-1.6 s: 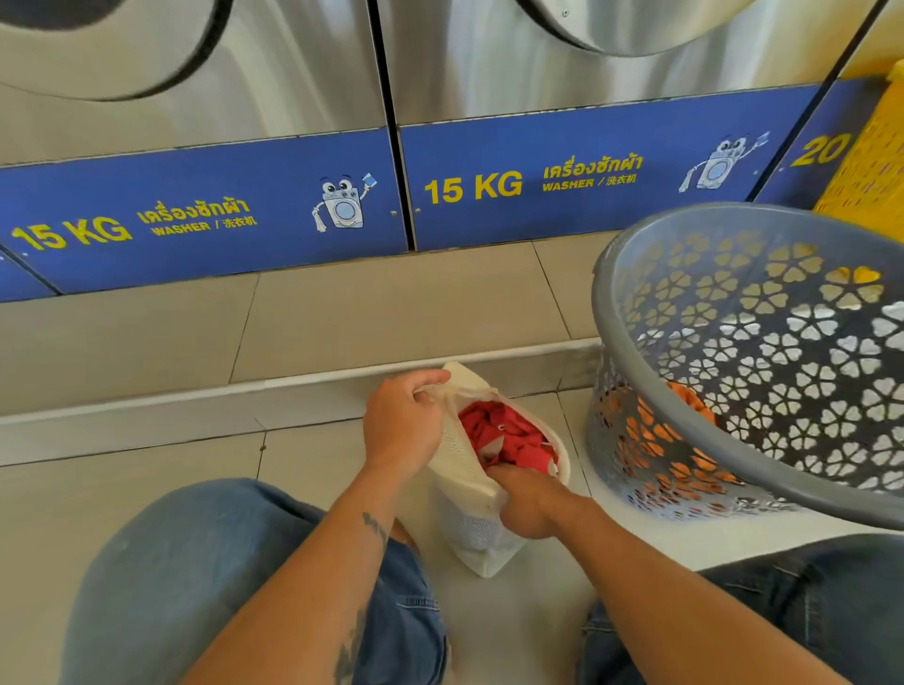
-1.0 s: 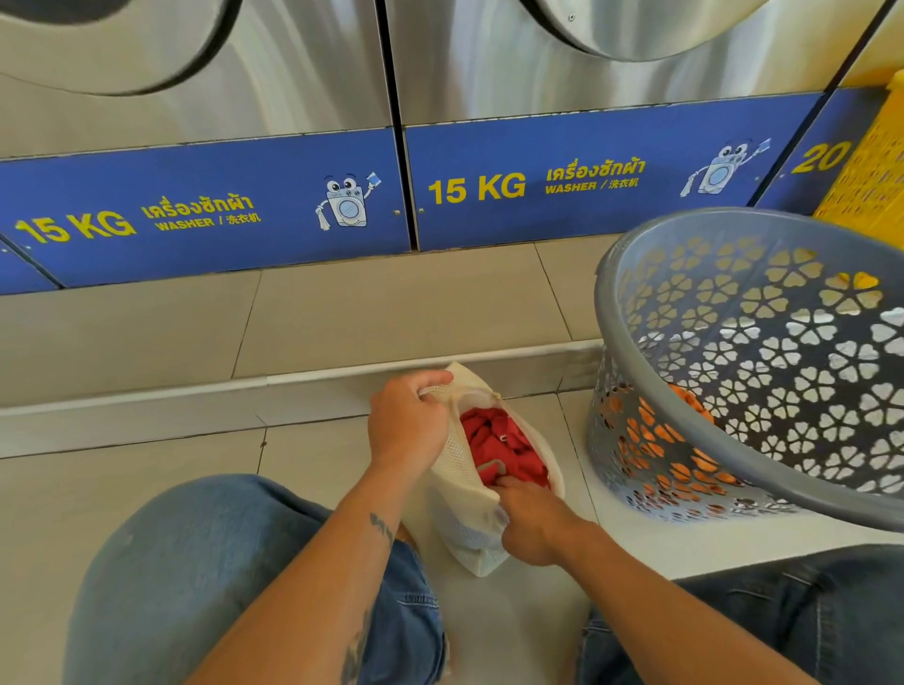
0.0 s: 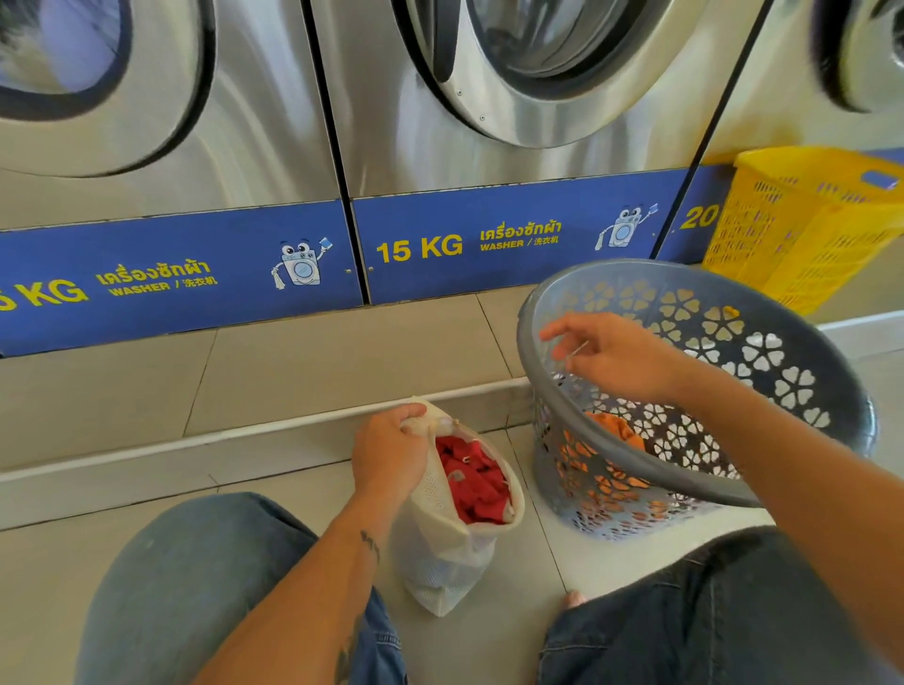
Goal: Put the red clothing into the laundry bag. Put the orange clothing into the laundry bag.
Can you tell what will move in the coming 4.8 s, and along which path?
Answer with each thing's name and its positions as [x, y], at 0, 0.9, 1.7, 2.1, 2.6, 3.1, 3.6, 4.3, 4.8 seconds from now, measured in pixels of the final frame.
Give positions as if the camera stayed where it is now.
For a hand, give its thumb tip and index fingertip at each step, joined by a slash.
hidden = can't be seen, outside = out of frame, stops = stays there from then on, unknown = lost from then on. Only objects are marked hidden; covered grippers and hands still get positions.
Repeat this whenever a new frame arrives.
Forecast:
white mesh laundry bag: [446, 516] [510, 428] [492, 433] [477, 496] [407, 588] [400, 580] [397, 569] [382, 569] [381, 559]
red clothing: [473, 480] [524, 424] [514, 433] [509, 475] hidden hidden hidden hidden hidden
orange clothing: [607, 449] [610, 459] [592, 409] [590, 338] [434, 469] [441, 518] [444, 536] [418, 542] [417, 550]
left hand: [408, 433]/[432, 404] [489, 386]/[498, 362] [467, 406]/[500, 381] [454, 452]/[473, 417] [374, 477]/[391, 456] [365, 499]/[395, 456] [366, 487]/[389, 450] [351, 484]/[380, 446] [353, 482]/[377, 442]
right hand: [576, 360]/[540, 339] [580, 471]/[562, 416] [593, 402]/[569, 383] [597, 324]/[593, 286] [438, 477]/[435, 415] [409, 573]/[403, 532] [430, 506]/[442, 451] [398, 531]/[411, 461] [406, 515]/[397, 523]

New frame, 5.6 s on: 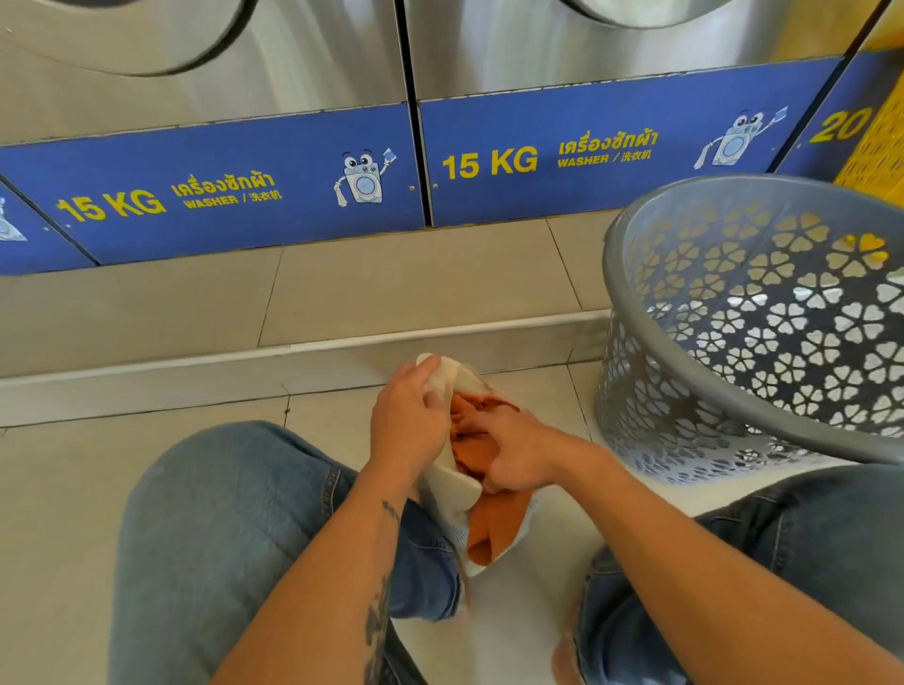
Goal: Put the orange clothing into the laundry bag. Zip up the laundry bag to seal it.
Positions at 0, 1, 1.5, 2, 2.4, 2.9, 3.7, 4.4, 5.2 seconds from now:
white mesh laundry bag: [455, 480] [449, 491] [464, 488] [464, 489] [466, 484] [470, 482] [475, 476] [472, 464] [473, 500]
red clothing: hidden [513, 452] [524, 434] [518, 424] [519, 430] [521, 428] [526, 430] [532, 451] [539, 479]
orange clothing: [487, 466] [472, 438] [479, 427] [478, 426] [476, 428] [483, 424] [489, 423] [490, 446] [505, 484]
left hand: [431, 391]/[439, 352] [421, 455]/[418, 376] [427, 437]/[423, 363] [422, 427]/[421, 358] [429, 429]/[424, 358] [420, 422]/[421, 356] [436, 482]/[433, 381] [477, 347]/[490, 352] [498, 407]/[505, 406]
right hand: [469, 479]/[452, 422] [464, 528]/[442, 508] [472, 494]/[469, 498] [496, 484]/[468, 484] [470, 466]/[458, 438] [483, 502]/[475, 485] [512, 489]/[487, 483] [507, 386]/[483, 378] [514, 403]/[504, 405]

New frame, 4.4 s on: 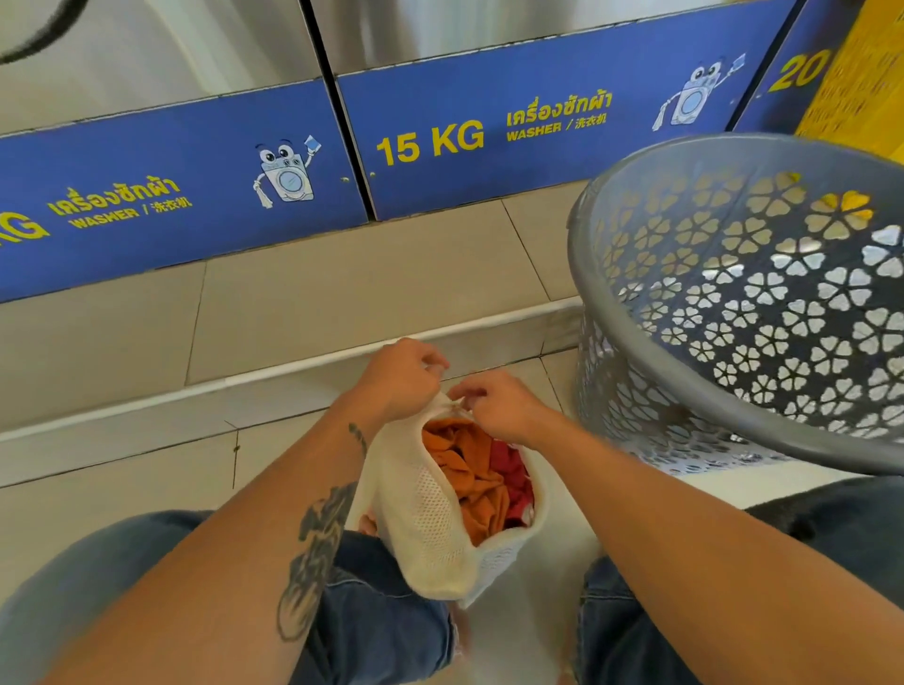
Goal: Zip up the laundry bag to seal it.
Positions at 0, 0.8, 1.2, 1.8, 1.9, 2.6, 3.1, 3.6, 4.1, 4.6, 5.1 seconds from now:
white mesh laundry bag: [445, 501] [450, 551] [463, 563] [426, 482] [425, 482] [437, 490] [417, 506] [532, 578] [520, 579] stops
red clothing: [511, 477] [523, 514] [525, 521] hidden hidden hidden hidden hidden hidden hidden hidden
orange clothing: [463, 477] [485, 526] [497, 532] hidden hidden hidden hidden hidden hidden hidden hidden
left hand: [436, 366]/[452, 368] [467, 436]/[475, 431] [465, 436]/[473, 437] [358, 378]/[367, 388] [355, 383]/[364, 382] [412, 415]/[429, 405] [452, 502]/[466, 455] [463, 526]/[490, 507] [470, 501]/[474, 511] [457, 485]/[462, 502] [437, 554]/[479, 502]
right hand: [476, 404]/[448, 396] [485, 427]/[474, 432] [492, 441]/[481, 445] [494, 451]/[486, 450] [493, 451]/[482, 451] [508, 450]/[496, 461] [486, 449]/[479, 457] [504, 473]/[495, 481] [473, 503]/[467, 501] [470, 510]/[462, 512] [475, 528]/[465, 514]

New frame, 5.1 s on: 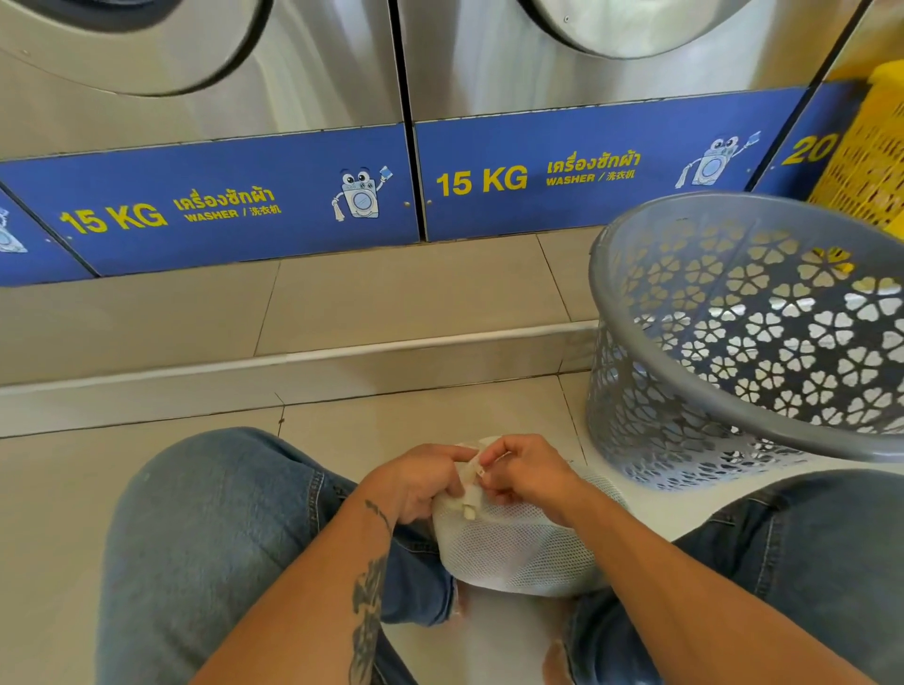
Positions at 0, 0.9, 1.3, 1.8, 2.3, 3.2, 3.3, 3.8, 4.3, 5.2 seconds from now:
white mesh laundry bag: [517, 531] [526, 530] [524, 530] [531, 528] [528, 527] [526, 523] [528, 524] [527, 525] [529, 523] [513, 494]
left hand: [453, 504]/[493, 468] [472, 497]/[487, 459] [475, 494]/[489, 460] [466, 497]/[491, 463] [464, 500]/[496, 469] [471, 459]/[475, 472] [466, 456]/[473, 473] [462, 479]/[473, 487] [460, 466]/[469, 480] [463, 409]/[471, 420]
right hand: [488, 485]/[481, 472] [494, 481]/[482, 470] [491, 469]/[490, 465] [488, 481]/[485, 475] [494, 479]/[486, 473] [491, 469]/[474, 462] [490, 478]/[471, 469] [488, 508]/[464, 505] [490, 515]/[473, 502] [472, 492]/[475, 497]

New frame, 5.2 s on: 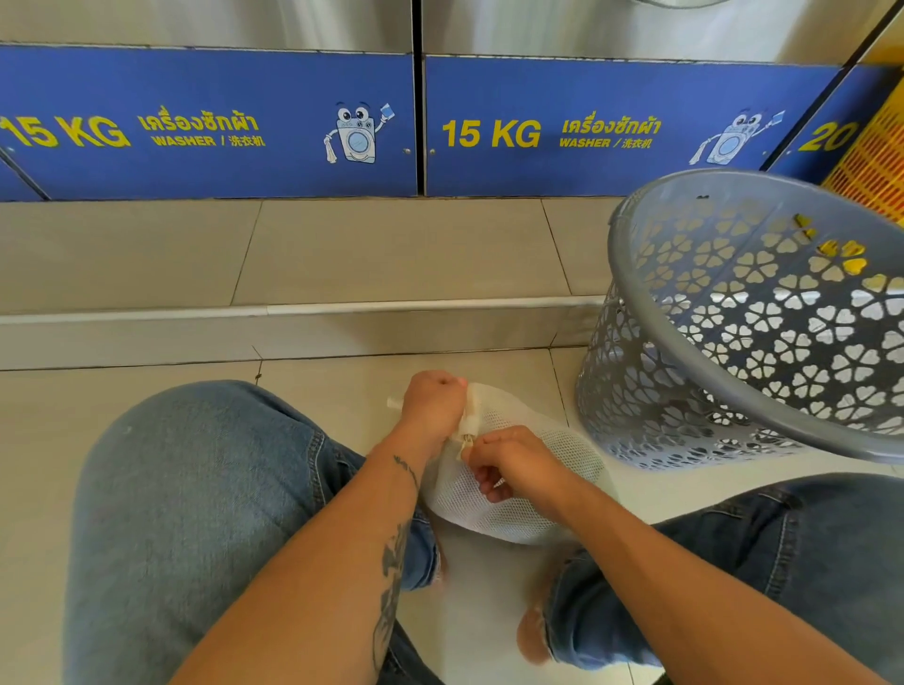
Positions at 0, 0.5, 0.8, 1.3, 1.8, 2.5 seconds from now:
white mesh laundry bag: [508, 469] [464, 441] [467, 438] [471, 425] [444, 216] [436, 229]
left hand: [461, 379]/[469, 391] [415, 430]/[381, 396] [422, 398]/[402, 403] [440, 401]/[398, 370] [394, 185]/[353, 115] [391, 195]/[370, 178]
right hand: [467, 465]/[472, 471] [543, 413]/[545, 405] [534, 370]/[544, 400] [507, 396]/[525, 371] [514, 196]/[545, 122] [464, 206]/[468, 189]

